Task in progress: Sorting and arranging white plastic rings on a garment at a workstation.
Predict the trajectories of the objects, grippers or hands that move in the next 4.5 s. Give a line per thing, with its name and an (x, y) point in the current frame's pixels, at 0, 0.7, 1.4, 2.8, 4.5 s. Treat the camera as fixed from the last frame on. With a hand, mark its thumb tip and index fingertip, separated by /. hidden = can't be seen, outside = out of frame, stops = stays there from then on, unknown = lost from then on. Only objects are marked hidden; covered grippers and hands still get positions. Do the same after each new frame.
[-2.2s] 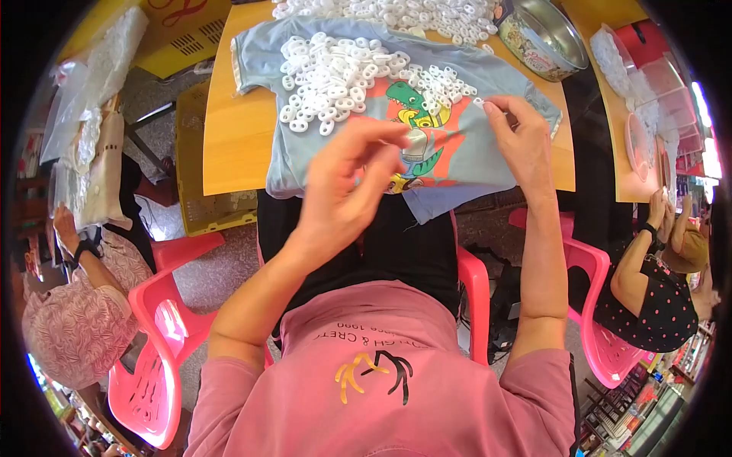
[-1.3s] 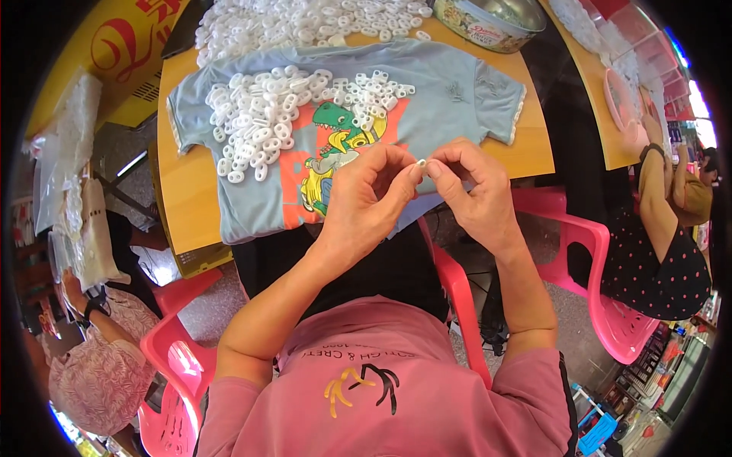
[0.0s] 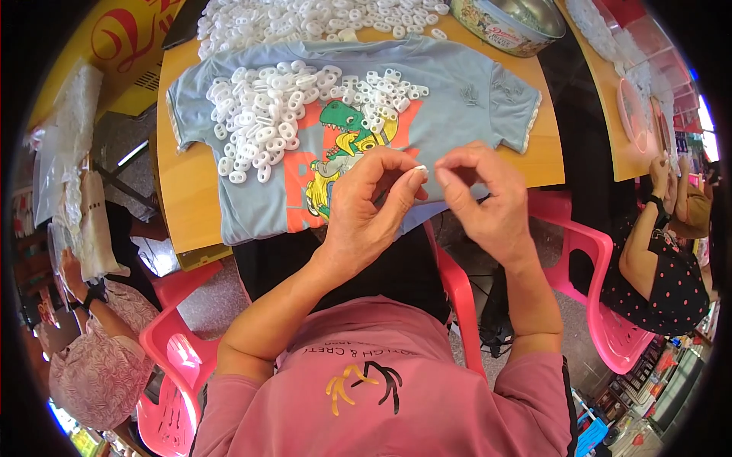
small white plastic insert: (421, 169) (425, 169) (414, 149) stops
left hand: (418, 176)/(417, 172) (421, 178)/(417, 171) (416, 155)/(414, 153) (417, 155)/(415, 153) (413, 155)/(411, 157)
right hand: (450, 169)/(451, 160) (495, 111)/(498, 104) (453, 139)/(439, 126) (433, 144)/(431, 144) (436, 143)/(427, 143)

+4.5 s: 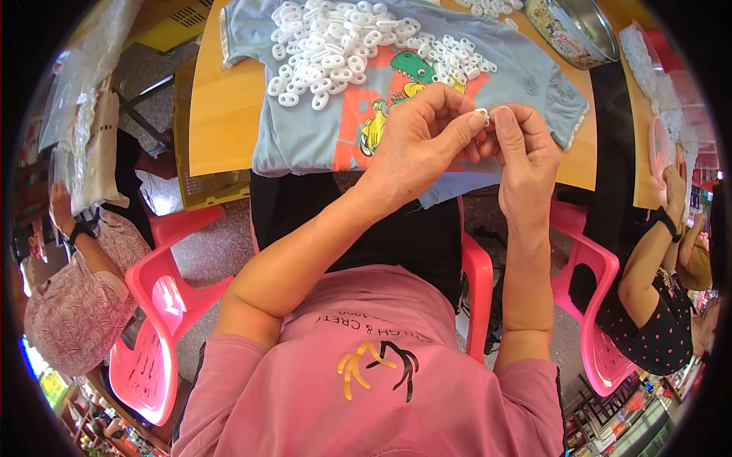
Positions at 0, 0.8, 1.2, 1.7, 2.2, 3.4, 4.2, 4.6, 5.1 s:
small white plastic insert: (482, 114) (476, 108) (479, 111) (480, 113) (480, 113) (516, 127) (251, 170) (268, 158) (350, 121)
white oval plastic ring: hidden hidden hidden hidden hidden hidden hidden (302, 92) (369, 99)
left hand: (482, 117)/(477, 121) (478, 112)/(471, 119) (479, 110)/(472, 116) (482, 114)/(476, 117) (481, 115)/(473, 121) (508, 135)/(493, 136) (243, 176)/(253, 174) (266, 165)/(274, 163) (345, 127)/(351, 130)
right hand: (503, 113)/(491, 112) (489, 109)/(484, 116) (501, 111)/(487, 114) (489, 107)/(495, 112) (502, 114)/(506, 113) (525, 124)/(518, 128) (304, 104)/(298, 91) (316, 93)/(310, 77) (387, 104)/(370, 79)

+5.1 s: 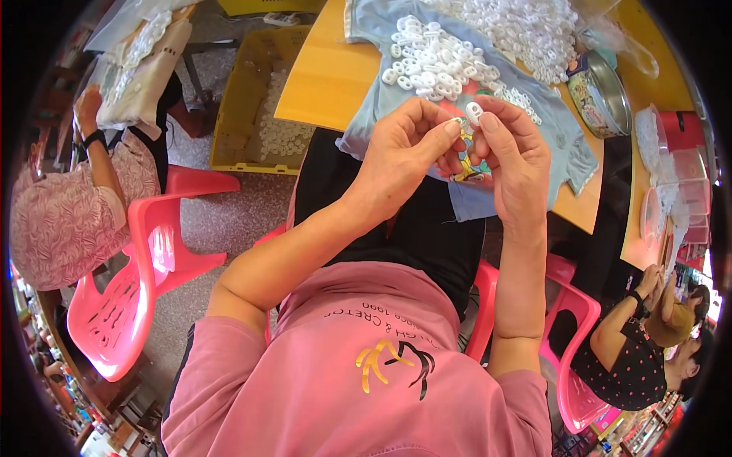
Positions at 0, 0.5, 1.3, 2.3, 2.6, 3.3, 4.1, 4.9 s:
white oval plastic ring: (474, 112) (484, 123) (474, 139) hidden hidden hidden hidden hidden
left hand: (457, 123)/(453, 128) (472, 130)/(467, 133) (473, 142)/(487, 129) (228, 63)/(211, 54) (348, 68)/(353, 39) (504, 161)/(518, 152) (500, 156)/(516, 152) (513, 174)/(526, 169)
right hand: (488, 119)/(476, 99) (495, 130)/(489, 112) (492, 143)/(492, 106) (569, 149)/(567, 134) (565, 157)/(566, 153) (561, 158)/(564, 153) (564, 153)/(567, 150) (547, 158)/(549, 153)

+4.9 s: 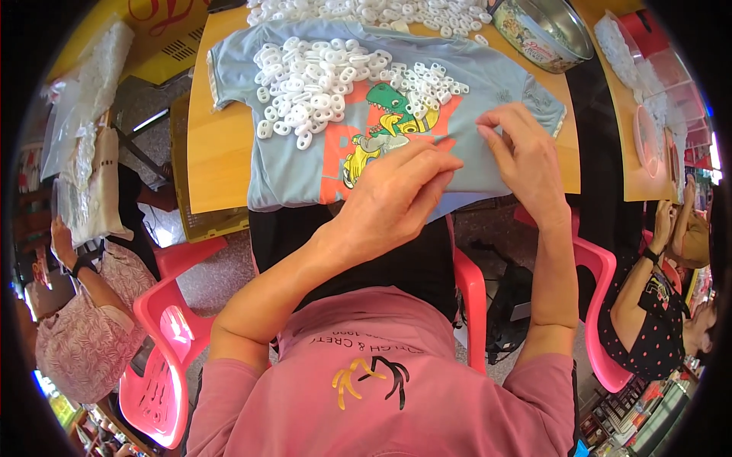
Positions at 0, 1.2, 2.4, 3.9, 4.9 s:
small white plastic insert: hidden (432, 150) (443, 165) stops
left hand: (442, 175)/(456, 164) (430, 156)/(430, 147) (435, 163)/(435, 158) stops
right hand: (490, 129)/(491, 122) (446, 156)/(439, 149) (494, 135)/(496, 131) (517, 111)/(506, 104) (516, 115)/(508, 105)

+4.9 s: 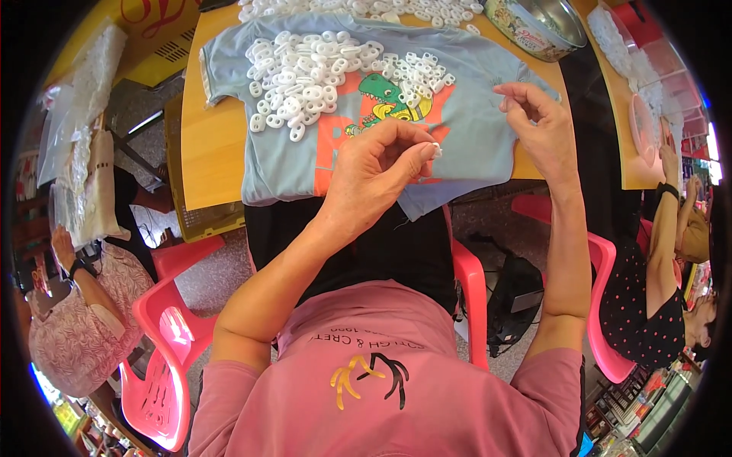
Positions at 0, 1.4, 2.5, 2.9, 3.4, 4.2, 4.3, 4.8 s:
small white plastic insert: (437, 150) (438, 132) hidden hidden hidden (413, 121) stops
left hand: (429, 147)/(430, 145) (431, 130)/(428, 132) (487, 114)/(483, 107) (487, 114)/(480, 115) (488, 115)/(481, 115) (438, 76)/(442, 66) (411, 74)/(415, 65) (390, 131)/(381, 125)
right hand: (510, 102)/(501, 93) (481, 139)/(487, 132) (503, 119)/(497, 106) (498, 123)/(495, 114) (493, 123)/(502, 117) (523, 128)/(515, 120) (525, 127)/(517, 111) (523, 134)/(512, 116)

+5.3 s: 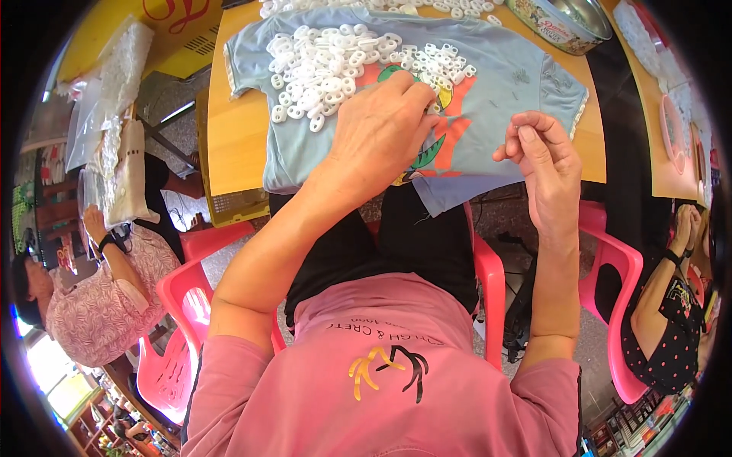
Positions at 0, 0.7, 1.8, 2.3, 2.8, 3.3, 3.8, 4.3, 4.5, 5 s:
small white plastic insert: (436, 107) (449, 105) (462, 118) (461, 110) (448, 113) (450, 127) (453, 148) (443, 137) (431, 119) (438, 141)
left hand: (434, 120)/(421, 110) (449, 106)/(446, 101) (458, 119)/(454, 122) (462, 114)/(458, 114) (445, 116)/(442, 127) (448, 124)/(444, 139) (451, 151)/(443, 157) (443, 146)/(445, 155) (429, 123)/(432, 131) (431, 147)/(434, 137)
right hand: (527, 130)/(512, 118) (509, 126)/(497, 119) (481, 105)/(471, 113) (479, 103)/(472, 112) (467, 117)/(467, 114) (468, 124)/(468, 123) (460, 154)/(465, 152) (456, 142)/(457, 146) (486, 84)/(488, 84) (422, 54)/(425, 45)

